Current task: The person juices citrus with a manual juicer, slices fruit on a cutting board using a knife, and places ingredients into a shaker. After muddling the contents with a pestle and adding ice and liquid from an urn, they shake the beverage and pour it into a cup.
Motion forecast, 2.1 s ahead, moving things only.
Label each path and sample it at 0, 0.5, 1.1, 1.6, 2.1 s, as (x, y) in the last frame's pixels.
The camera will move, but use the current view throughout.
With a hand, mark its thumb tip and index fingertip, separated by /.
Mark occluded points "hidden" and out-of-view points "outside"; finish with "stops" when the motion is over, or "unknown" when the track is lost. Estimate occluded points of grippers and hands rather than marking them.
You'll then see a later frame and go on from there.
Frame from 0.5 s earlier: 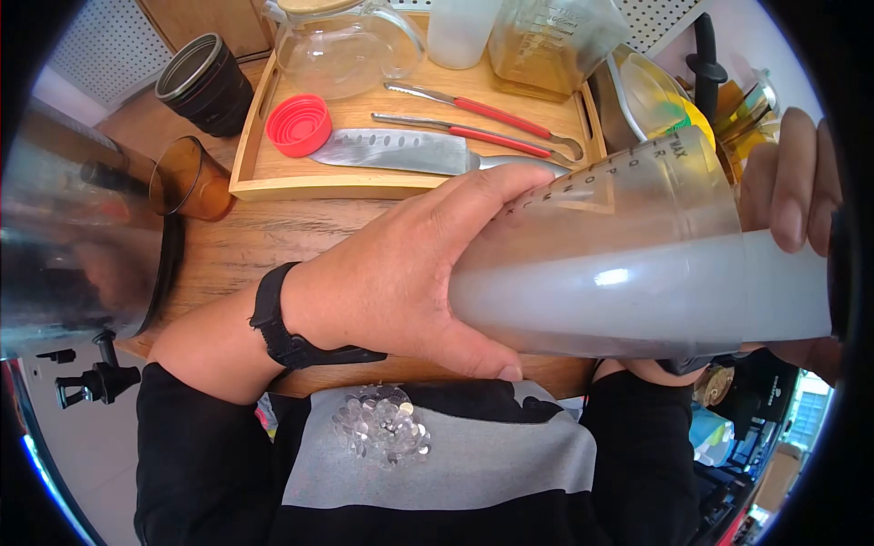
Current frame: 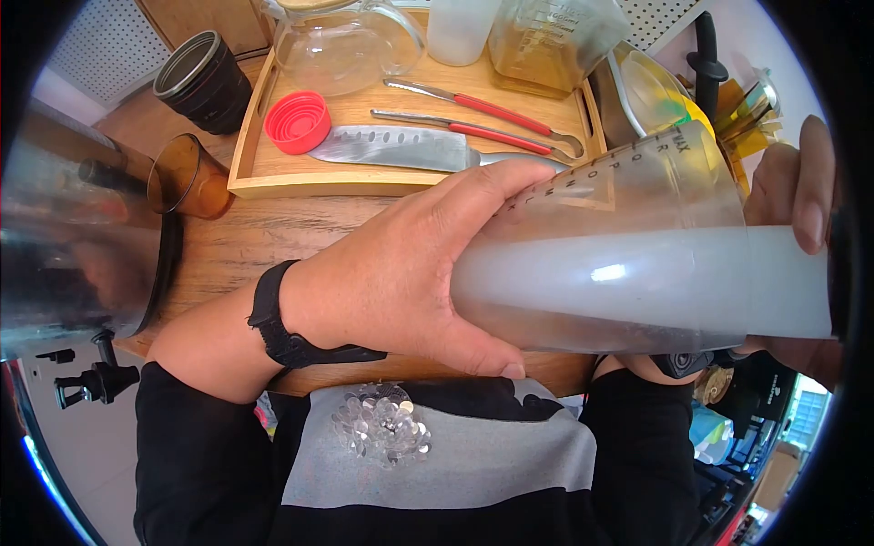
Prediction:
clear plastic shaker cup: (604, 248) (623, 242) (606, 241) (612, 244) (615, 245)
frosted white plastic pestle: hidden hidden hidden (746, 265) (724, 266)
left hand: (500, 369)/(542, 170) (516, 364)/(562, 163) (519, 362)/(555, 170) stops

